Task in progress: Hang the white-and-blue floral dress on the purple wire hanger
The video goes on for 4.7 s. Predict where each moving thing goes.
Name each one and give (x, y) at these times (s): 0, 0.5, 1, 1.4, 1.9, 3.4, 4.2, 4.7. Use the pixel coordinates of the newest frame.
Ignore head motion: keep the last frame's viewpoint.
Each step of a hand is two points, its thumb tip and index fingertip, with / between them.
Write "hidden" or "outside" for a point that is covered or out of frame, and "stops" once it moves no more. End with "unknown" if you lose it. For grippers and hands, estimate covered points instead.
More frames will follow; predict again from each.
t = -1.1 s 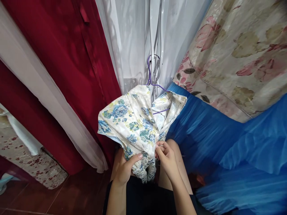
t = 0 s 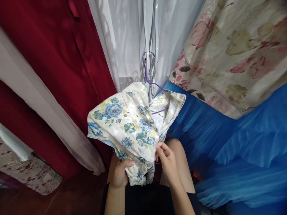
white-and-blue floral dress: (134, 131) (134, 130) (135, 130) (137, 125) (138, 127) (139, 133) stops
left hand: (132, 160)/(134, 144) (130, 154)/(132, 144) (119, 145)/(113, 143) (151, 152)/(152, 149) (150, 151)/(150, 154) (151, 156)/(150, 159) (155, 154)/(155, 157) (155, 155)/(153, 159)
right hand: (156, 145)/(156, 153) (155, 147)/(156, 153) (153, 150)/(154, 157) (151, 151)/(153, 159) (152, 151)/(151, 157) (154, 134)/(152, 137) (152, 110)/(152, 115) (152, 98)/(152, 104)

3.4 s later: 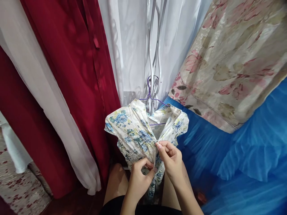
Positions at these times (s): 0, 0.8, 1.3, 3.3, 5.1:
white-and-blue floral dress: (143, 143) (144, 142) (145, 143) (158, 153) (192, 197)
left hand: (155, 168)/(154, 171) (159, 166)/(159, 169) (158, 168)/(156, 173) (122, 145)/(122, 144) (159, 202)/(149, 201)
right hand: (158, 144)/(157, 148) (157, 122)/(156, 127) (158, 112)/(157, 117) (183, 164)/(180, 170) unknown

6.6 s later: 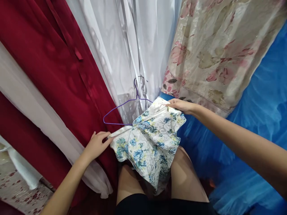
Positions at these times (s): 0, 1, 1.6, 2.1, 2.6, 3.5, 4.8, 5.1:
white-and-blue floral dress: (150, 143) (148, 134) (99, 187) (138, 137) (141, 141) (145, 147) (149, 147) (151, 147)
purple wire hanger: (137, 103) (137, 103) (103, 133) (154, 91) (148, 100) stops
left hand: (113, 139)/(113, 139) (121, 106)/(119, 111) (126, 105)/(135, 119) (113, 127)/(125, 125) unknown
right hand: (162, 107)/(169, 111) (181, 98)/(178, 101) (147, 153)/(141, 119) (176, 117)/(178, 103) (177, 131)/(176, 114) (161, 160)/(162, 174) (159, 108)/(155, 111) (157, 115)/(151, 121)

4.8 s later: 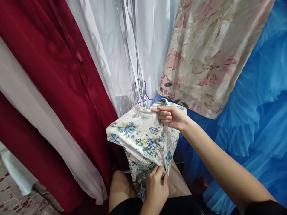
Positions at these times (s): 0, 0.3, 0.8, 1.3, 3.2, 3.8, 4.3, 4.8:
white-and-blue floral dress: (147, 146) (149, 145) (150, 140) (161, 142) (151, 162) (150, 133) (152, 139) (152, 146)
left hand: (163, 176)/(166, 179) (150, 157)/(153, 152) (137, 111)/(138, 113) (125, 142)/(124, 143) (117, 148)/(118, 147) (124, 119)/(126, 117) (124, 105)/(123, 103) (111, 116)/(112, 119)
right hand: (157, 109)/(153, 111) (155, 115)/(150, 121) (152, 127)/(153, 135) (174, 137)/(171, 143) (172, 152)/(175, 147) (173, 106)/(173, 104) unknown

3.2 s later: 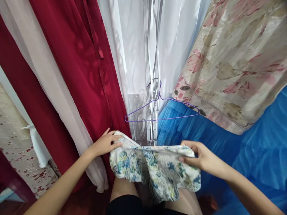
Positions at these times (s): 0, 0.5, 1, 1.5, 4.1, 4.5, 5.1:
white-and-blue floral dress: (156, 167) (158, 137) (160, 144) (158, 150) (140, 145) (139, 147) (146, 142)
left hand: (123, 145)/(124, 144) (134, 118)/(136, 116) (135, 104)/(135, 102) (122, 113)/(122, 116) (143, 164)/(142, 155) (128, 156)/(121, 151) (154, 170)/(154, 174)
right hand: (180, 162)/(185, 158) (187, 113)/(188, 111) unknown

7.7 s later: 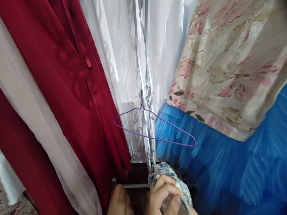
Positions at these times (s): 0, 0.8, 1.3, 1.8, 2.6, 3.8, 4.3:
white-and-blue floral dress: (168, 179) (175, 199) (152, 158) (148, 161) (147, 159) (149, 165) hidden
purple wire hanger: (144, 116) (144, 116) (144, 116) (144, 116) (144, 116) (166, 107) (151, 114)
left hand: (178, 198)/(184, 203) (133, 200)/(127, 203) (127, 173)/(129, 174) (108, 145)/(111, 143) (114, 117)/(113, 120) (106, 141)/(125, 137) unknown

